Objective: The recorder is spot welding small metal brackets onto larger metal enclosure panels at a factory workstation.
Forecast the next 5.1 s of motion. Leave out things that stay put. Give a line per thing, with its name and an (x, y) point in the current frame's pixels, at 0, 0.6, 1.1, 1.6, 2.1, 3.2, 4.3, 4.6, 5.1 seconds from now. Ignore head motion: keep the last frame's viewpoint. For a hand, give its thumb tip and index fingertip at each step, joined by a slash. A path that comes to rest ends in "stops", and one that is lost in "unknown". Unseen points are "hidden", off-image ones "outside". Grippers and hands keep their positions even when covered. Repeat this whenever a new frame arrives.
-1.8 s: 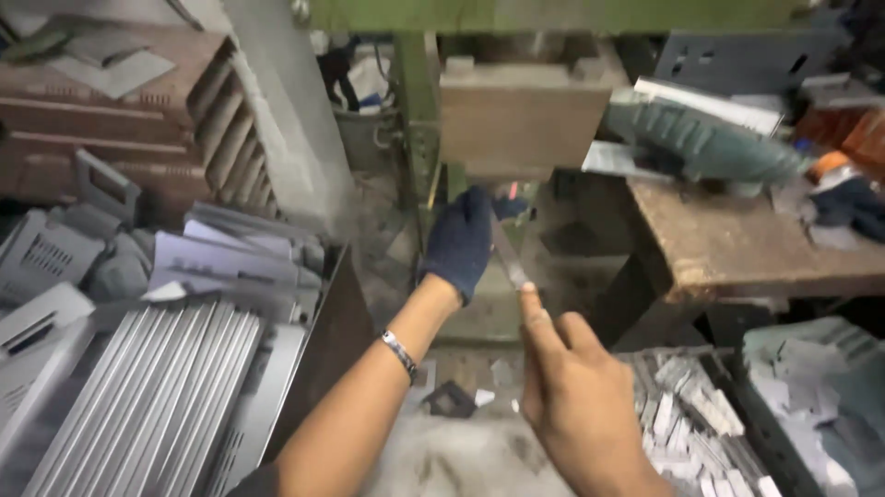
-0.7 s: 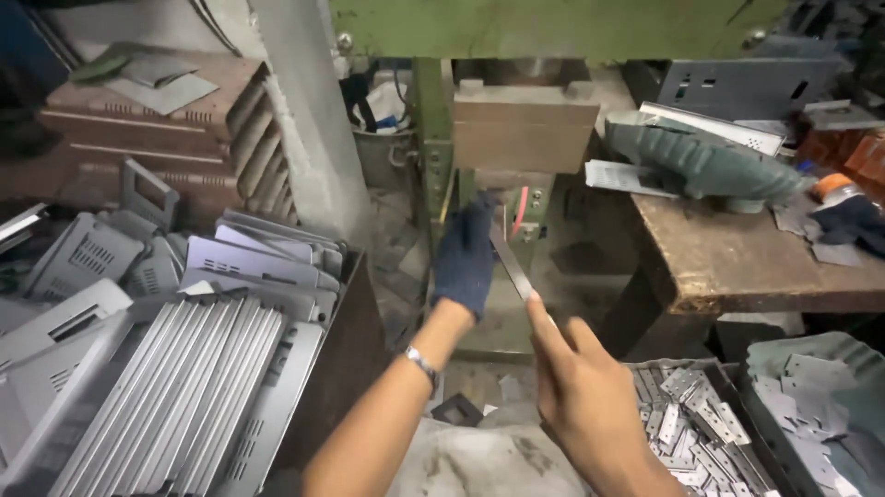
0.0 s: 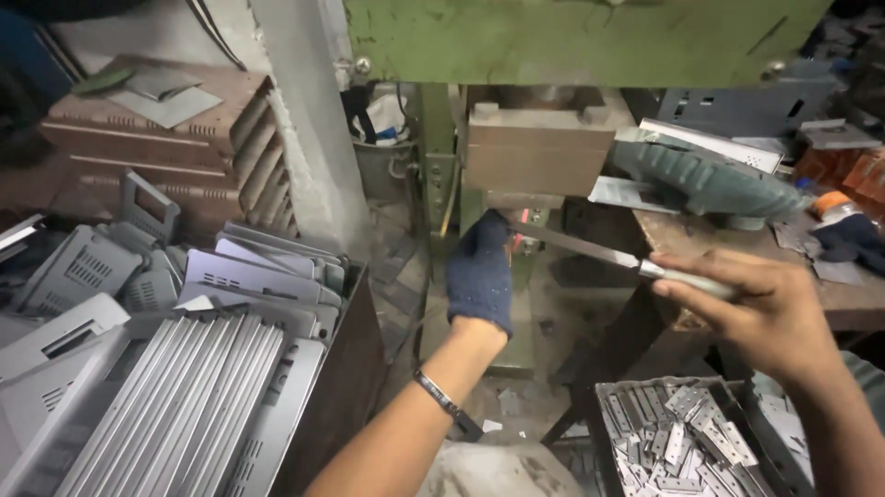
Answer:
metal file with pale handle: (622, 258) (622, 254) (616, 260) (578, 251) (539, 238) (549, 243) (616, 268) (581, 254) (556, 255)
left hand: (492, 220)/(512, 228) (509, 232)/(505, 227) (504, 238)/(501, 235) (462, 228)/(473, 216) (407, 178)/(420, 179) (471, 210)/(471, 210) (529, 240)/(531, 234) (511, 236)/(502, 227) (472, 218)/(464, 213)
right hand: (665, 296)/(660, 267) (650, 281)/(648, 248) (647, 288)/(648, 258) (605, 278)/(608, 249) (547, 260)/(565, 246) (589, 269)/(611, 264) (651, 295)/(679, 295) (605, 269)/(634, 272) (584, 279)/(610, 274)

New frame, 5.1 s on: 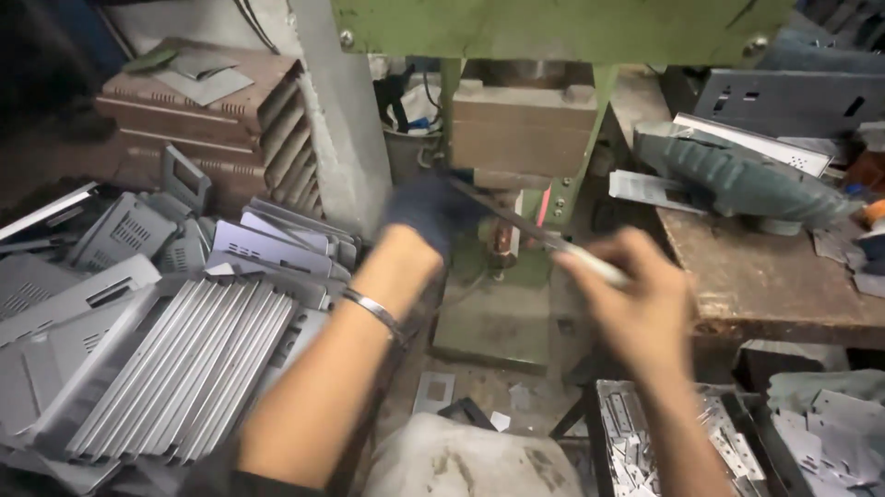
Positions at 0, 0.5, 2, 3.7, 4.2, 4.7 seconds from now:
metal file with pale handle: (542, 236) (573, 262) (555, 227) (721, 481) stops
vented metal panel with square window: (104, 359) (104, 359) (104, 359) (118, 362) (134, 367) (173, 348)
left hand: (471, 201)/(464, 196) (521, 229)/(518, 226) (504, 227)/(497, 215) (206, 331)/(185, 319) (186, 361)/(162, 343) (180, 301)/(186, 284)
right hand: (565, 260)/(592, 257) (600, 291)/(625, 294) (568, 260)/(606, 270) unknown

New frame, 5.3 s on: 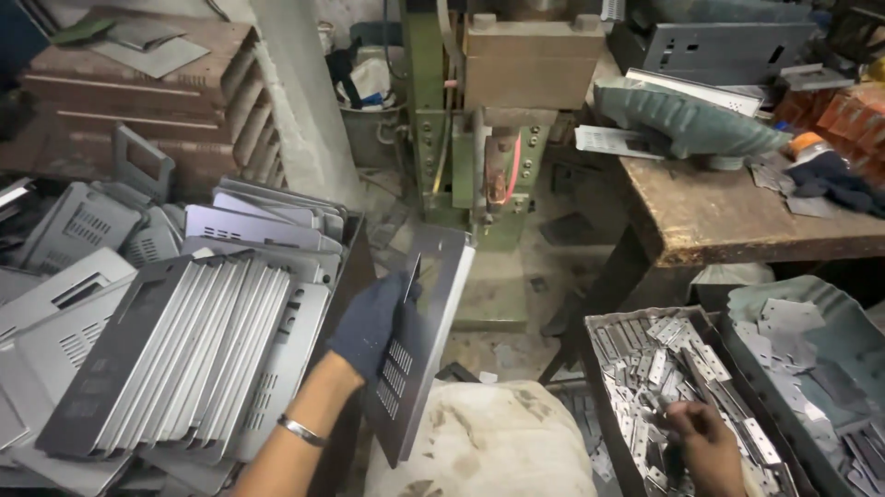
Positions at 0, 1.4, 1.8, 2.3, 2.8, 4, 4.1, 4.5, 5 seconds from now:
vented metal panel with square window: (419, 338) (485, 346) (463, 334) (485, 288) (475, 276) (468, 257) (466, 256) (460, 228) (447, 144)
small perforated metal hinge: (662, 418) (515, 304) (500, 315) (532, 306) (521, 310) (518, 293) (517, 291) (517, 264) hidden
left hand: (394, 276)/(412, 292) (478, 290)/(481, 289) (461, 264)/(453, 273) (501, 389)/(508, 386) (460, 311)/(470, 296) (456, 301)/(466, 280) (455, 300)/(465, 279) (451, 270)/(459, 250) (444, 173)/(449, 166)
right hand: (668, 414)/(667, 413) (533, 322)/(519, 291) (543, 333)/(520, 324) (553, 329)/(542, 315) (555, 343)/(541, 322) (566, 324)/(554, 312) (565, 322)/(554, 310) (568, 288)/(556, 284) (549, 177)/(544, 179)

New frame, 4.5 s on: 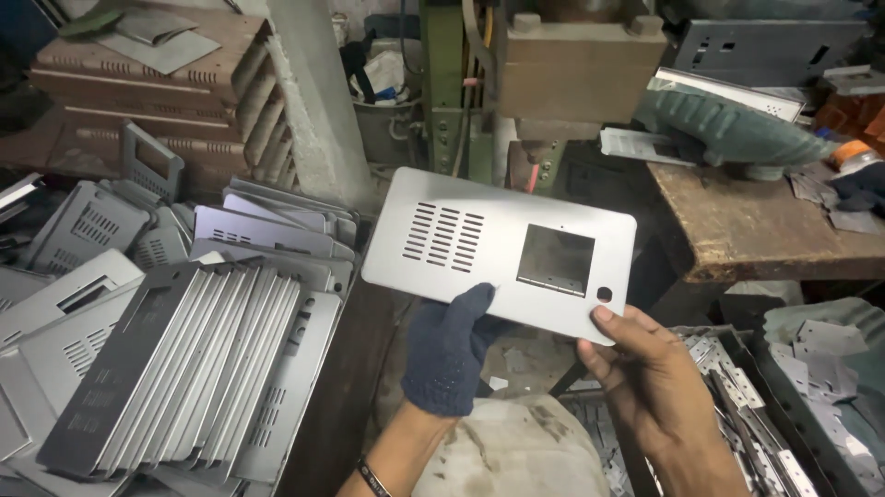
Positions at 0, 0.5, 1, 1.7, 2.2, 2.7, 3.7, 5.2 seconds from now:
vented metal panel with square window: (498, 253) (486, 160) (485, 165) (487, 165) (501, 166) (500, 170) (471, 166) (442, 182)
left hand: (481, 290)/(489, 267) (473, 183)/(478, 174) (475, 181)/(476, 173) (437, 179)/(436, 166) (444, 181)/(438, 171) (442, 179)/(435, 169) (415, 176)/(411, 163) (430, 209)/(427, 187)
right hand: (605, 312)/(591, 305) (587, 189)/(580, 190) (579, 185)/(574, 189) (585, 186)/(582, 189) (597, 191)/(596, 194) (599, 191)/(596, 196) (568, 185)/(559, 188) (726, 277)/(713, 275)

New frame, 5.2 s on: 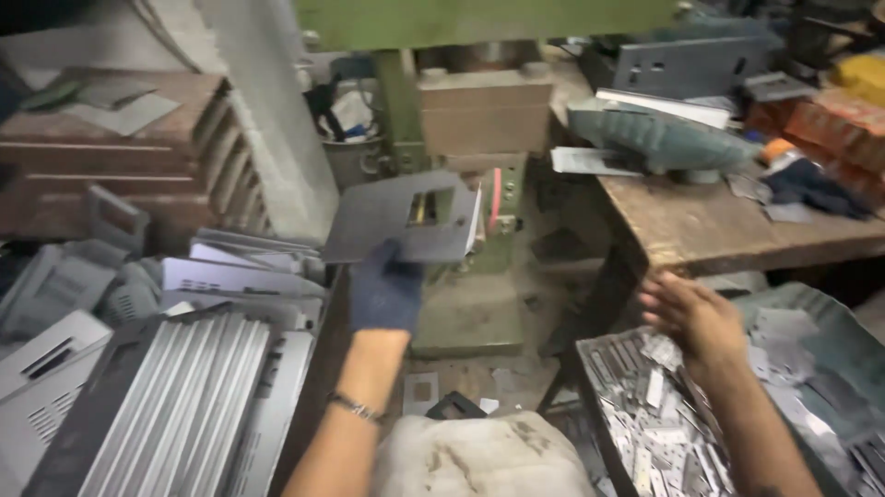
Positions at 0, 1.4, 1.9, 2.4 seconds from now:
small notched metal plate: hidden (814, 381) (692, 372) (569, 406)
right hand: (674, 280)/(665, 279) (821, 382)/(840, 385) (702, 399)/(706, 371) (591, 415)/(592, 380)

